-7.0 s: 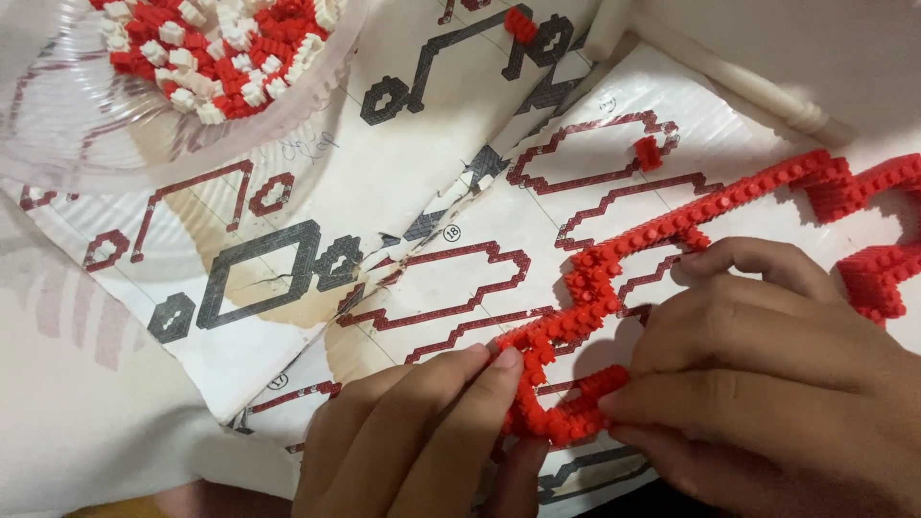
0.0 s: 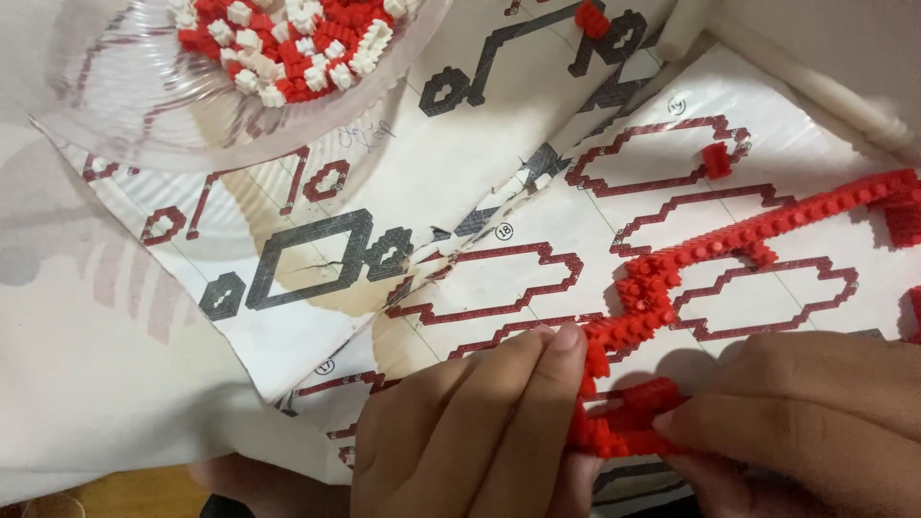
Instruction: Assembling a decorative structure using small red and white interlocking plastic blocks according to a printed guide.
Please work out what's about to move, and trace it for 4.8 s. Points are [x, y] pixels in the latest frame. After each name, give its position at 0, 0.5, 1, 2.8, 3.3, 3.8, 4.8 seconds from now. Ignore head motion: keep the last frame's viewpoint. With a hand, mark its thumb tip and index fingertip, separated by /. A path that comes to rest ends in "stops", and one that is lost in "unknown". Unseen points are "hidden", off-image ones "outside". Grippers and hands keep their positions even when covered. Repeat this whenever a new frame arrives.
small curved section of red blocks: [604, 435] [600, 435] [592, 434] [483, 451] outside outside outside
left hand: [573, 437]/[573, 337] [605, 439]/[564, 334] [603, 449]/[559, 334] [547, 462]/[543, 466] outside outside/[537, 517] outside/[534, 493]

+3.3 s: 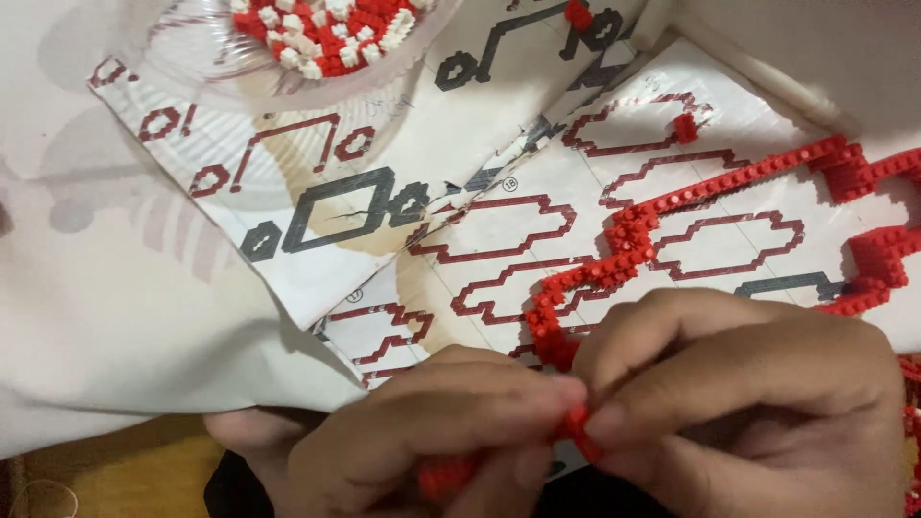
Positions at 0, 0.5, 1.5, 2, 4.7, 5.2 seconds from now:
small curved section of red blocks: [482, 460] [487, 465] [493, 468] [496, 464] [483, 452] [518, 488]
left hand: [543, 422]/[559, 401] [574, 448]/[537, 369] [571, 451]/[534, 359] [572, 457]/[544, 364] [570, 468]/[552, 389] [588, 460]/[574, 387]
right hand: [836, 409]/[821, 372] [615, 430]/[593, 386] [618, 422]/[585, 382] [613, 424]/[582, 392] unknown

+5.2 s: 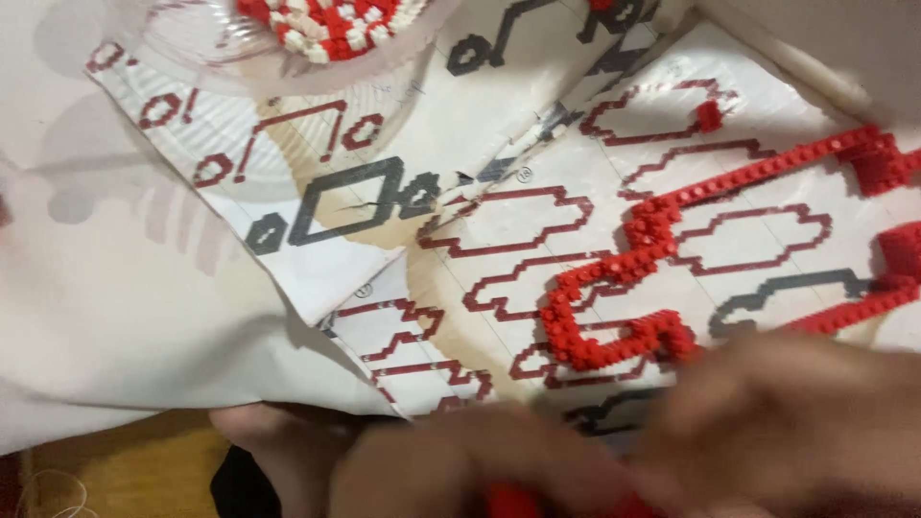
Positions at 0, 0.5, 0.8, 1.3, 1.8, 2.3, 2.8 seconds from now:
small curved section of red blocks: [518, 502] [566, 482] [584, 475] [621, 450] [614, 446] [607, 417] [533, 448]
left hand: [593, 474]/[579, 396] [612, 466]/[657, 443] [616, 481]/[666, 449] [471, 324]/[429, 258] [469, 333]/[430, 254] [468, 335]/[465, 282] [518, 477]/[523, 292]

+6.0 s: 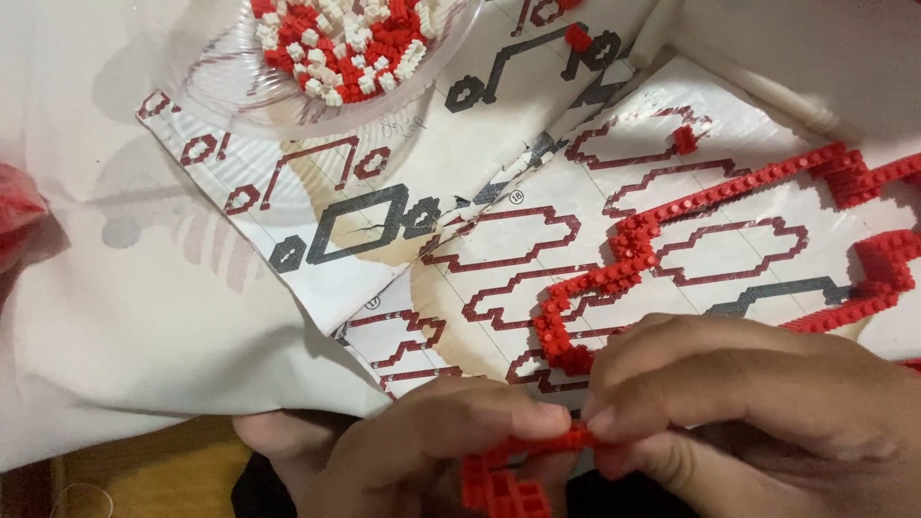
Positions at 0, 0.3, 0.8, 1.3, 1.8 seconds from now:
small curved section of red blocks: [504, 468] [444, 432] [528, 465] [474, 453] [466, 454]
small flat red brick: hidden [740, 344] [701, 280] [640, 185] hidden
left hand: [496, 440]/[537, 401] [510, 458]/[404, 403] [605, 464]/[492, 436] [514, 478]/[494, 401] [492, 480]/[511, 383]

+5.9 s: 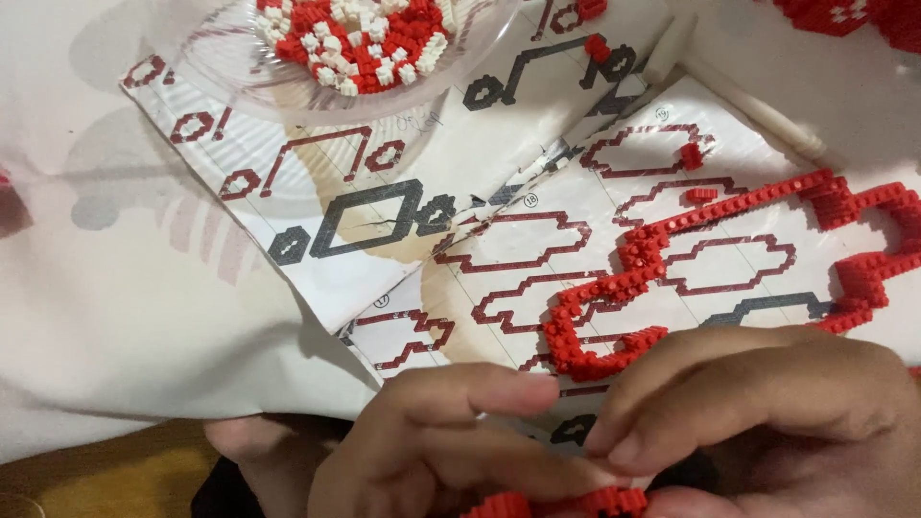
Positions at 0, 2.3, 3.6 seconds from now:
small curved section of red blocks: [554, 507] [586, 453] [515, 446]
left hand: [518, 464]/[547, 393] [607, 380]/[635, 367] [551, 461]/[522, 346]
right hand: [647, 505]/[614, 452] [692, 492]/[663, 467] outside

